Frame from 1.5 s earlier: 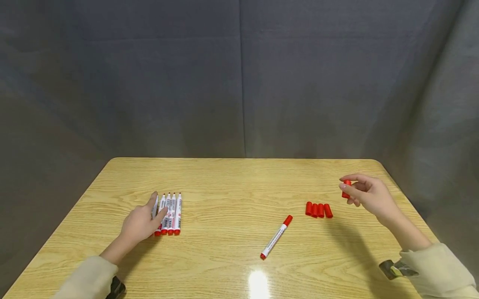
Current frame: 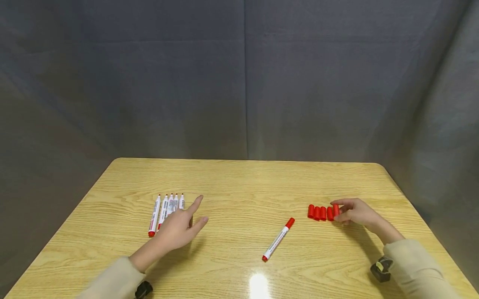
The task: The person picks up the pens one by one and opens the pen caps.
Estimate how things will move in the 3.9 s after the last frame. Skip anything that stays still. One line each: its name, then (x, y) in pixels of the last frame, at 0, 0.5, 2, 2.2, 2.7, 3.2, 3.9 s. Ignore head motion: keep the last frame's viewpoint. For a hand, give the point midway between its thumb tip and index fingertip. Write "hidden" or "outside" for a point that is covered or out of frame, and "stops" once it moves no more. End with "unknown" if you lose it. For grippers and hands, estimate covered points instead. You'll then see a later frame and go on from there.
white marker with red end: (276, 243) (276, 243) (278, 241) (277, 241) (278, 235) (282, 230) (279, 224)
red marker cap: (290, 223) (290, 223) (290, 223) (290, 223) (289, 218) (293, 211) (292, 198)
left hand: (209, 204) (230, 209) (277, 232) (278, 232) (279, 230) (282, 225) (279, 217)
right hand: (328, 208) (332, 207) (343, 186) (344, 186) (344, 187) (333, 192) (296, 187)

